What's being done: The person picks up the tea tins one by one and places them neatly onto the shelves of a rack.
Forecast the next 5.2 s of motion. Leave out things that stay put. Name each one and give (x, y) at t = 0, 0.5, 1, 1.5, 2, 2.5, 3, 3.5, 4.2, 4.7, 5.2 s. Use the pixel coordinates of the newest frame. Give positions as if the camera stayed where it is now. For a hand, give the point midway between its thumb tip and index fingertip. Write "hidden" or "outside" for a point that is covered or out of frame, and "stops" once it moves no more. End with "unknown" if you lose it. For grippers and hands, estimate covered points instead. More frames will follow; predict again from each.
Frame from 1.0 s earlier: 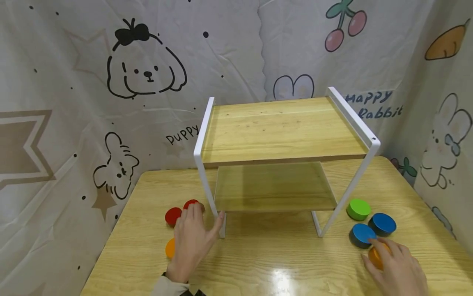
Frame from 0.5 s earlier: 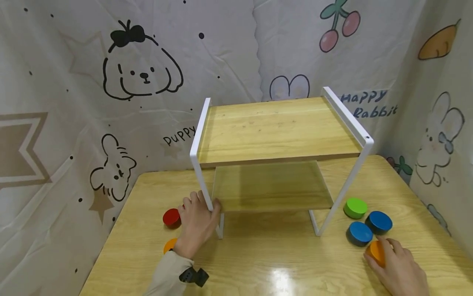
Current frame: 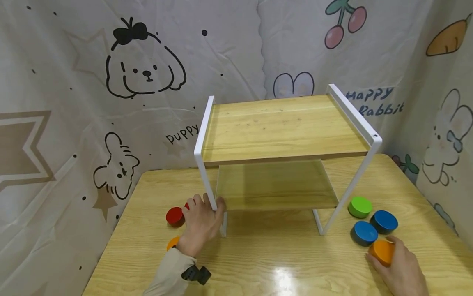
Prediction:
orange round tea tin: (383, 252) (381, 251) (378, 251) (372, 251) (363, 246) (341, 240) (310, 225) (283, 207) (249, 193) (233, 189) (229, 188)
right hand: (374, 245) (371, 243) (368, 243) (361, 243) (352, 240) (331, 234) (299, 220) (274, 204) (241, 190) (226, 185) (222, 185)

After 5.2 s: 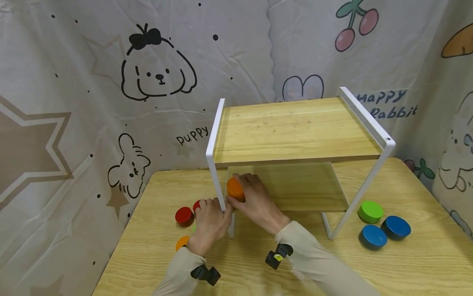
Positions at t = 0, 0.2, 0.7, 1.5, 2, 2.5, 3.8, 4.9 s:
blue round tea tin: (373, 238) (373, 238) (373, 238) (373, 238) (373, 238) (373, 238) (373, 237) (364, 241)
right hand: (230, 186) (231, 186) (232, 187) (256, 193) (286, 211) (325, 232) (371, 234) (360, 238)

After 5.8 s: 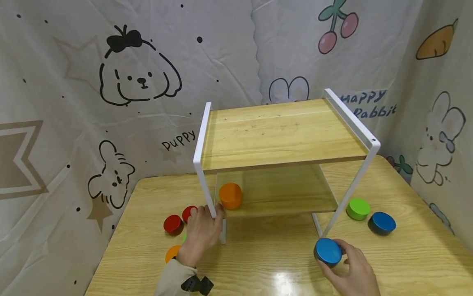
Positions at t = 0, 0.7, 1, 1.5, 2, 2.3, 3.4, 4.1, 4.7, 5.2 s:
blue round tea tin: (327, 252) (304, 232) (293, 217) (283, 211) (279, 206) (275, 202) (263, 195) (260, 192) stops
right hand: (323, 248) (301, 229) (289, 216) (279, 209) (277, 204) (272, 202) (260, 195) (258, 191) stops

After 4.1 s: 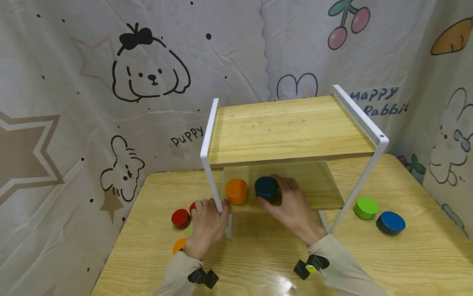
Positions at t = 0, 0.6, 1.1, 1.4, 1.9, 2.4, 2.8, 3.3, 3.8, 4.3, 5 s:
right hand: (265, 187) (264, 187) (264, 187) (265, 187) (268, 188) (284, 195) (295, 206) (320, 229) (343, 231) (364, 227) (381, 226)

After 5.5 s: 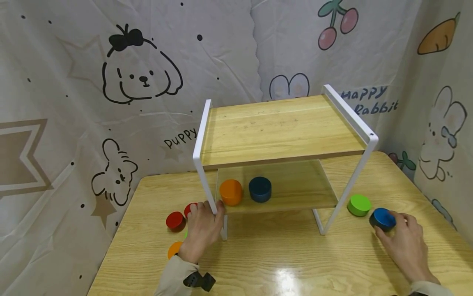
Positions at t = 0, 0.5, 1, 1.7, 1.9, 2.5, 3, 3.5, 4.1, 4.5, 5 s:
blue round tea tin: (383, 220) (383, 219) (383, 219) (383, 223) (379, 225) (360, 232) (340, 232) (324, 221) (303, 199) (296, 191) (293, 187)
right hand: (380, 219) (381, 217) (380, 215) (379, 219) (375, 220) (352, 228) (335, 228) (319, 218) (299, 197) (293, 189) (290, 185)

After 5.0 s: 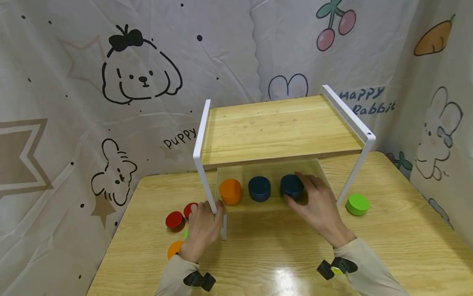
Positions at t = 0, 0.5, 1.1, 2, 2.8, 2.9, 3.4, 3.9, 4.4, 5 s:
right hand: (289, 185) (291, 184) (293, 186) (310, 203) (343, 215) (349, 213) (356, 207) (356, 205) (354, 202) (354, 200)

